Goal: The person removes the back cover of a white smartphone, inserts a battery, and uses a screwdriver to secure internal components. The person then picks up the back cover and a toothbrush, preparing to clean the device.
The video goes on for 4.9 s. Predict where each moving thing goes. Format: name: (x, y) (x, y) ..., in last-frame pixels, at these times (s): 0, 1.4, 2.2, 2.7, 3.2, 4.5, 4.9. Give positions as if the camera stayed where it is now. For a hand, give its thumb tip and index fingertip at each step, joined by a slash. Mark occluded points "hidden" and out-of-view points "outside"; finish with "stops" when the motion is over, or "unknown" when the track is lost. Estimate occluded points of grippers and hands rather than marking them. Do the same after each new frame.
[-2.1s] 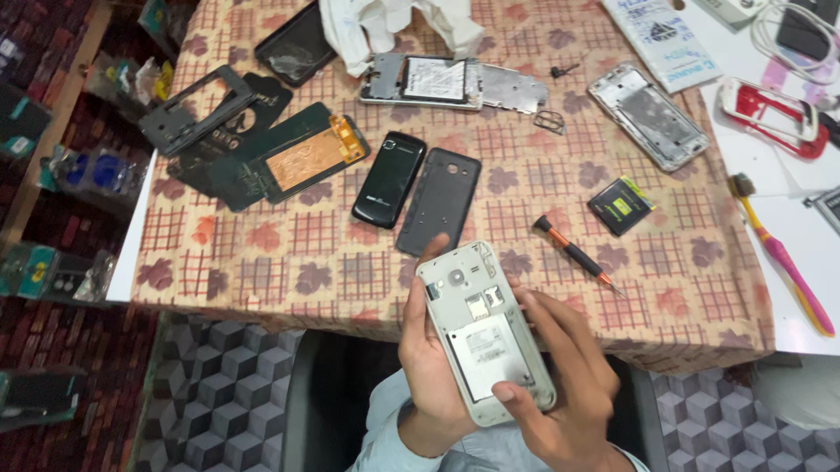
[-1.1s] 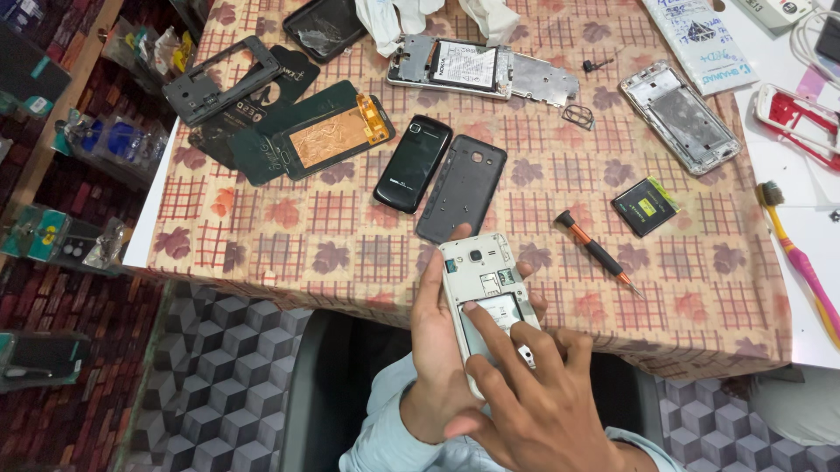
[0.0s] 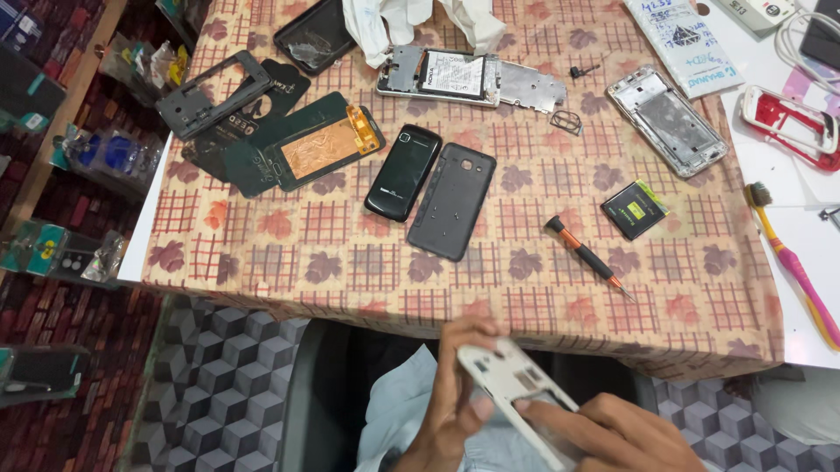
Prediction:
white smartphone: (528, 404) (535, 430) (535, 426) (532, 424) (531, 421) (533, 424) (544, 420)
left hand: (485, 400)/(492, 341) (479, 436)/(517, 432) (467, 440)/(516, 430) (481, 423)/(502, 416) (475, 421)/(501, 420) (471, 418)/(498, 424) (479, 421)/(508, 410)
right hand: (565, 462)/(594, 459) (559, 422)/(566, 396) (559, 418)/(564, 395) (557, 416)/(562, 391) (554, 414)/(560, 393) (557, 420)/(564, 395) (571, 424)/(588, 399)

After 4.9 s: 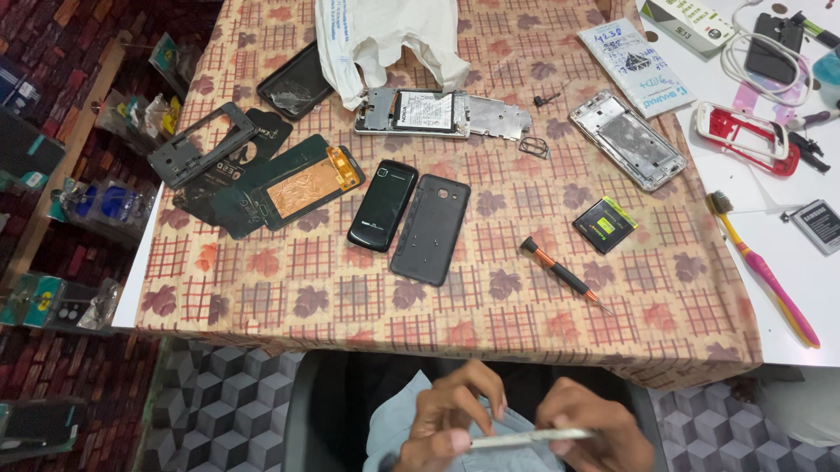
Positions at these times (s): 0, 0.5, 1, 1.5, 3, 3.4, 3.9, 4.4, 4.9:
white smartphone: (522, 438) (541, 263) (502, 197) (497, 123) (524, 134) (511, 149) (510, 278) (529, 297) (539, 298)
orange and black screwdriver: (563, 273) (563, 273) (563, 273) (563, 273) (563, 273) (563, 273) (621, 251) (665, 236) (667, 225)
left hand: (457, 443)/(487, 430) (512, 305)/(513, 273) (491, 207)/(488, 169) (491, 147)/(477, 128) (517, 166)/(516, 142) (499, 174)/(503, 140) (505, 282)/(509, 243) (536, 295)/(533, 250) (542, 338)/(544, 265)
right hand: (550, 440)/(564, 413) (573, 294)/(606, 289) (542, 205)/(555, 205) (506, 180)/(515, 149) (522, 172)/(530, 148) (551, 214)/(559, 179) (623, 274)/(616, 228) (676, 261)/(680, 216) (667, 244)/(673, 207)

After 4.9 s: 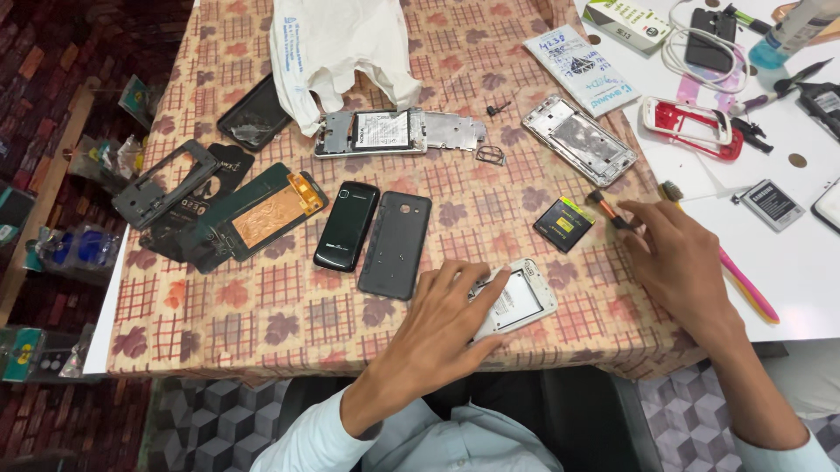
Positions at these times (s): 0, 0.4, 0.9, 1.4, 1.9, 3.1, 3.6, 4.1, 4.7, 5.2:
white smartphone: (499, 302) (494, 294) (490, 296) (489, 290) (487, 292) (492, 291) (492, 294) (489, 293) stops
black and green phone battery: (563, 224) (554, 216) (556, 229) (523, 269) (501, 277) (511, 266) (532, 262) (514, 282) (504, 297) (500, 284)
left hand: (505, 341)/(501, 269) (491, 328)/(485, 268) (465, 333)/(457, 274) (469, 327)/(463, 273) (470, 330)/(463, 277) stops
right hand: (620, 237)/(622, 202) (569, 249)/(561, 208) (559, 261)/(554, 210) (538, 297)/(536, 263) (517, 327)/(498, 273) (538, 283)/(533, 239) (558, 274)/(545, 235) (553, 306)/(547, 298) (542, 337)/(534, 305) (536, 326)/(535, 299)

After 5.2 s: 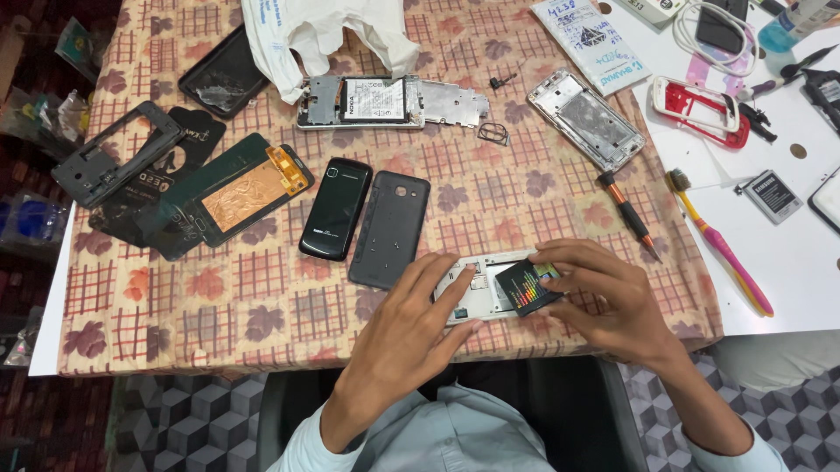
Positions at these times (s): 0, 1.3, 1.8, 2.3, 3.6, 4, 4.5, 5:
black and green phone battery: (529, 286) (519, 285) (512, 283) (514, 285) hidden (506, 277) stops
left hand: (474, 326)/(466, 271) (475, 324)/(466, 271) (471, 321)/(464, 268) (469, 324)/(465, 272) (475, 303)/(470, 269) (461, 318)/(472, 270) (476, 325)/(467, 275) (449, 316)/(438, 308)
right hand: (545, 318)/(546, 290) (560, 319)/(522, 294) (560, 299)/(529, 293) (514, 318)/(493, 290) (516, 291)/(499, 267) (528, 301)/(498, 263) (517, 322)/(495, 272) (542, 302)/(528, 259)

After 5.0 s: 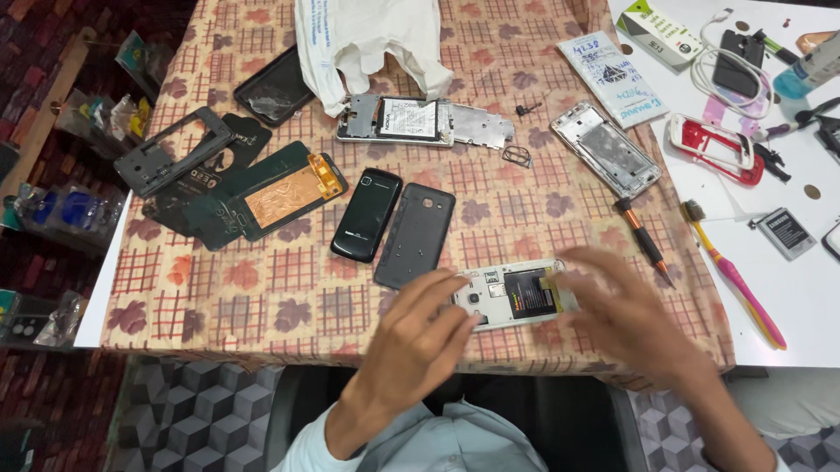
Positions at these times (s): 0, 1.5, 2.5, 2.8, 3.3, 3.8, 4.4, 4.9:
orange and black screwdriver: (643, 240) (554, 233) (454, 206) (481, 199) (517, 235) (533, 243) (541, 245) (560, 271)
left hand: (471, 322)/(461, 314) (495, 343)/(492, 308) (486, 340)/(489, 308) (485, 351)/(488, 322) (458, 307)/(453, 272) (480, 308)/(488, 292) (478, 307)/(483, 300) (482, 311)/(484, 298)
right hand: (559, 319)/(548, 275) (555, 245)/(588, 188) (462, 213)/(486, 175) (486, 201)/(524, 160) (526, 232)/(565, 187) (545, 241)/(582, 194) (549, 245)/(594, 206) (566, 275)/(637, 251)

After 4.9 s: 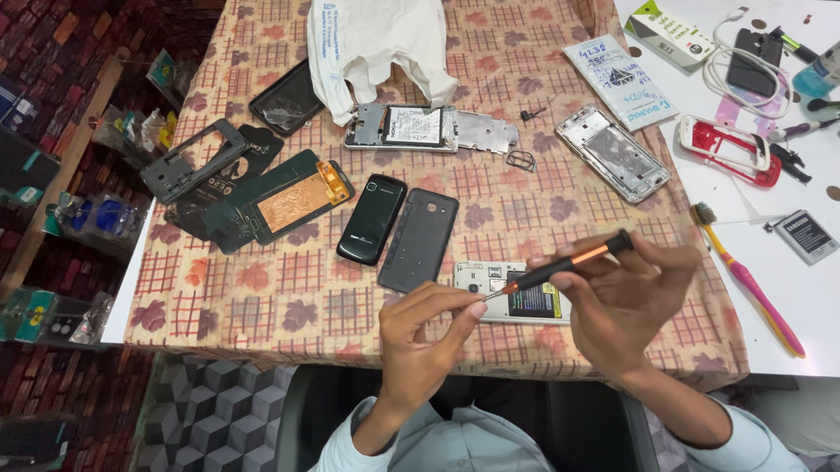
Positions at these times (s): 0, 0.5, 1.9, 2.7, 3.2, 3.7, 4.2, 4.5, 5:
orange and black screwdriver: (554, 267) (561, 271) (607, 249) (600, 247) (594, 245) (592, 244) (597, 245) (591, 247) (598, 244)
right hand: (562, 272)/(630, 247) (568, 273)/(636, 254) (608, 261)/(648, 229) (583, 267)/(625, 225) (564, 270)/(616, 223) (576, 264)/(614, 225) (570, 261)/(621, 216) (570, 263)/(608, 223) (570, 261)/(628, 215)

